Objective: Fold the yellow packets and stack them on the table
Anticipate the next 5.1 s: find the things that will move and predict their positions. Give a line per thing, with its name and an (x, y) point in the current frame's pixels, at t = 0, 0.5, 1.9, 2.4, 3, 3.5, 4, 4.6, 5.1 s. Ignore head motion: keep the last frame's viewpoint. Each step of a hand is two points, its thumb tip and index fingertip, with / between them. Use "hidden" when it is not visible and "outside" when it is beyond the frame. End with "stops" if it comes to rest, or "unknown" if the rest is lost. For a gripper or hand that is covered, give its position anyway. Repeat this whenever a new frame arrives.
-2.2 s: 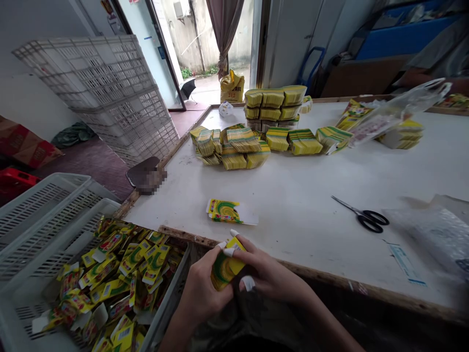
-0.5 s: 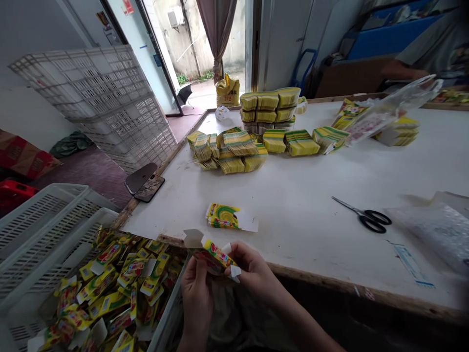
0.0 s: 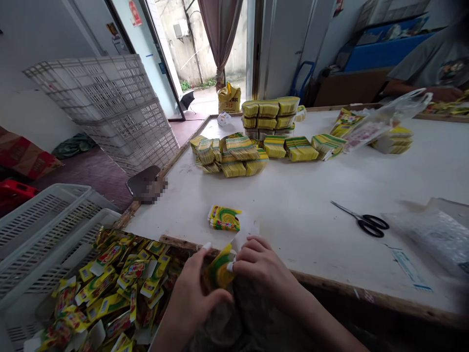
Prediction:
yellow carton packet: (223, 266) (234, 272) (228, 260) hidden hidden hidden hidden hidden hidden
yellow carton packet: (226, 218) (226, 218) (226, 218) (227, 217) (184, 268) (214, 257) (225, 273) (231, 265) (230, 270)
left hand: (222, 285)/(211, 248) (237, 281)/(224, 255) (231, 269)/(223, 246) (172, 274)/(156, 264) (163, 268)/(191, 248) (205, 259)/(206, 254) (239, 280)/(225, 246) (238, 274)/(232, 250) (232, 280)/(224, 255)
right hand: (239, 267)/(231, 275) (229, 261)/(222, 248) (241, 269)/(231, 265) (242, 228)/(233, 216) (210, 305)/(205, 265) (232, 262)/(227, 263) (237, 271)/(236, 238) (228, 268)/(223, 243) (237, 279)/(232, 240)

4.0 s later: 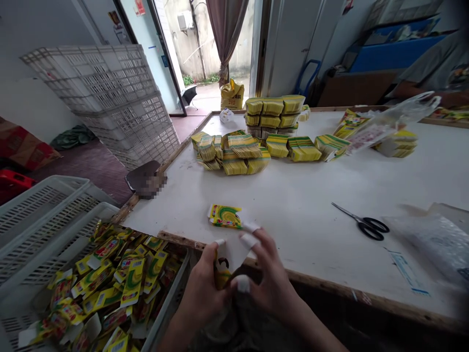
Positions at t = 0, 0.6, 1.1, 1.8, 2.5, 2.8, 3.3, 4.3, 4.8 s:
yellow carton packet: (223, 271) (229, 262) (227, 267) (228, 261) hidden hidden hidden hidden hidden
yellow carton packet: (226, 216) (226, 216) (226, 216) (226, 216) (224, 214) (224, 216) (181, 267) (234, 272) (236, 276)
left hand: (236, 277)/(223, 243) (235, 271)/(229, 247) (229, 277)/(222, 252) (233, 276)/(225, 250) (187, 263)/(203, 251) (192, 265)/(205, 256) (174, 262)/(192, 257) (245, 281)/(229, 249) (237, 282)/(235, 256)
right hand: (235, 269)/(235, 236) (226, 266)/(220, 240) (234, 276)/(230, 237) (228, 277)/(229, 239) (245, 229)/(235, 214) (244, 228)/(235, 211) (200, 319)/(201, 268) (235, 255)/(235, 231) (238, 253)/(227, 240)

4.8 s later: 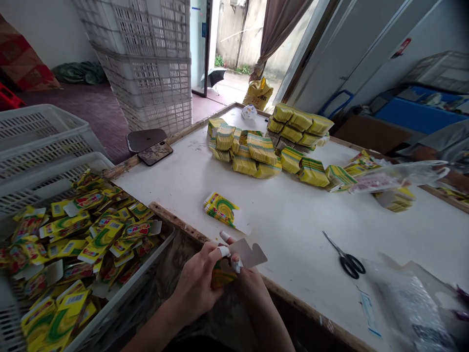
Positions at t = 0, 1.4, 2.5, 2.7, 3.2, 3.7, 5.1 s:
yellow carton packet: (226, 271) (126, 235) hidden hidden hidden hidden hidden
yellow carton packet: (221, 208) (221, 208) (184, 255) (207, 247) (207, 260) (225, 275) (211, 254)
left hand: (220, 276)/(228, 252) (155, 249)/(167, 229) (175, 249)/(188, 240) (195, 254)/(197, 234) (207, 283)/(204, 226) (217, 287)/(226, 257) (209, 266)/(201, 232)
right hand: (235, 250)/(222, 233) (237, 230)/(241, 212) (185, 291)/(196, 260) (210, 266)/(216, 254) (231, 263)/(218, 269) (226, 256)/(220, 236) (221, 264)/(228, 228)

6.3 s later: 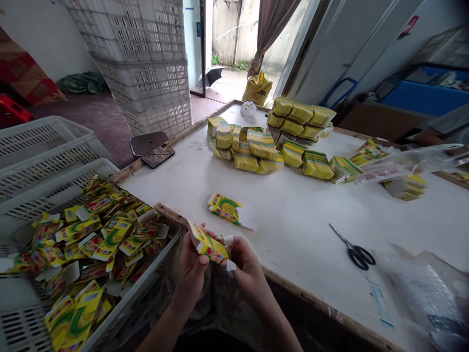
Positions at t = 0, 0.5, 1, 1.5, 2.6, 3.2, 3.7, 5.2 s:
yellow carton packet: (210, 244) (212, 253) (228, 268) (221, 272) (108, 233) (80, 232) stops
yellow carton packet: (226, 207) (226, 207) (226, 207) (226, 207) (226, 207) (212, 223) (187, 248) (234, 270)
right hand: (218, 262)/(221, 245) (236, 256)/(223, 258) (226, 253)/(223, 231) (226, 270)/(222, 240) (238, 223)/(239, 206) (229, 243)/(232, 221) (194, 299)/(201, 258) (233, 256)/(221, 241)

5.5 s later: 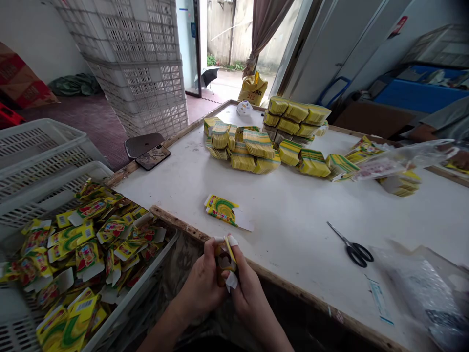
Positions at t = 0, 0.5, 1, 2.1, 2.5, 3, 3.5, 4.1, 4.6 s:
yellow carton packet: (226, 262) (221, 257) (217, 257) hidden hidden hidden hidden hidden hidden
yellow carton packet: (222, 209) (222, 209) (222, 209) (180, 256) (199, 256) (207, 247) (223, 266) (222, 269) (220, 262)
left hand: (230, 273)/(225, 245) (219, 272)/(217, 245) (215, 275)/(216, 244) (175, 241)/(195, 239) (202, 249)/(201, 246) (180, 242)/(192, 224) (229, 282)/(219, 244) (222, 272)/(218, 242) (219, 272)/(218, 248)
right hand: (226, 269)/(224, 240) (237, 266)/(223, 252) (224, 273)/(224, 265) (192, 297)/(202, 253) (206, 274)/(208, 267) (231, 253)/(221, 251) (233, 256)/(238, 230) (227, 270)/(220, 242) (232, 272)/(219, 266)

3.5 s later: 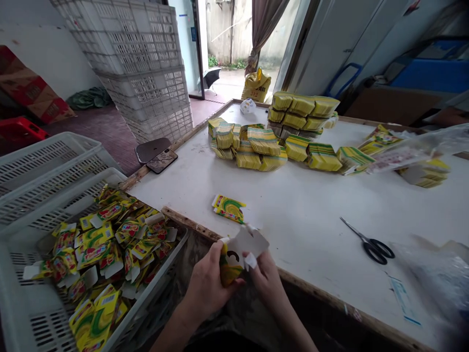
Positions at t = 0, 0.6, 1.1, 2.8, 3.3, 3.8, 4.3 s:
yellow carton packet: (230, 207) (230, 207) (230, 207) (211, 243) (223, 238) (221, 257) (241, 265)
left hand: (241, 279)/(229, 242) (233, 269)/(228, 239) (230, 269)/(228, 245) (220, 252)/(215, 234) (216, 247)/(220, 240) (227, 273)/(213, 228) (243, 275)/(239, 246)
right hand: (243, 253)/(247, 227) (238, 266)/(229, 239) (243, 269)/(230, 263) (217, 270)/(224, 247) (233, 250)/(233, 251) (241, 259)/(231, 263) (236, 248)/(232, 231)

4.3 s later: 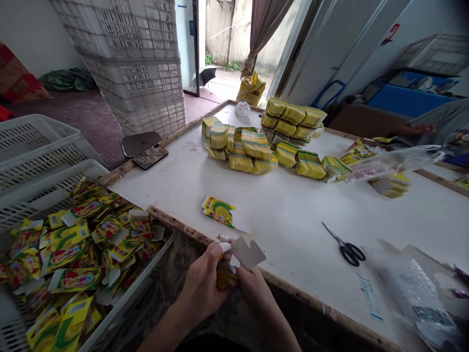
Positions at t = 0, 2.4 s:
yellow carton packet: (219, 210) (194, 251)
left hand: (229, 278)/(227, 249) (178, 252)/(206, 241)
right hand: (225, 252)/(221, 233) (196, 284)/(208, 255)

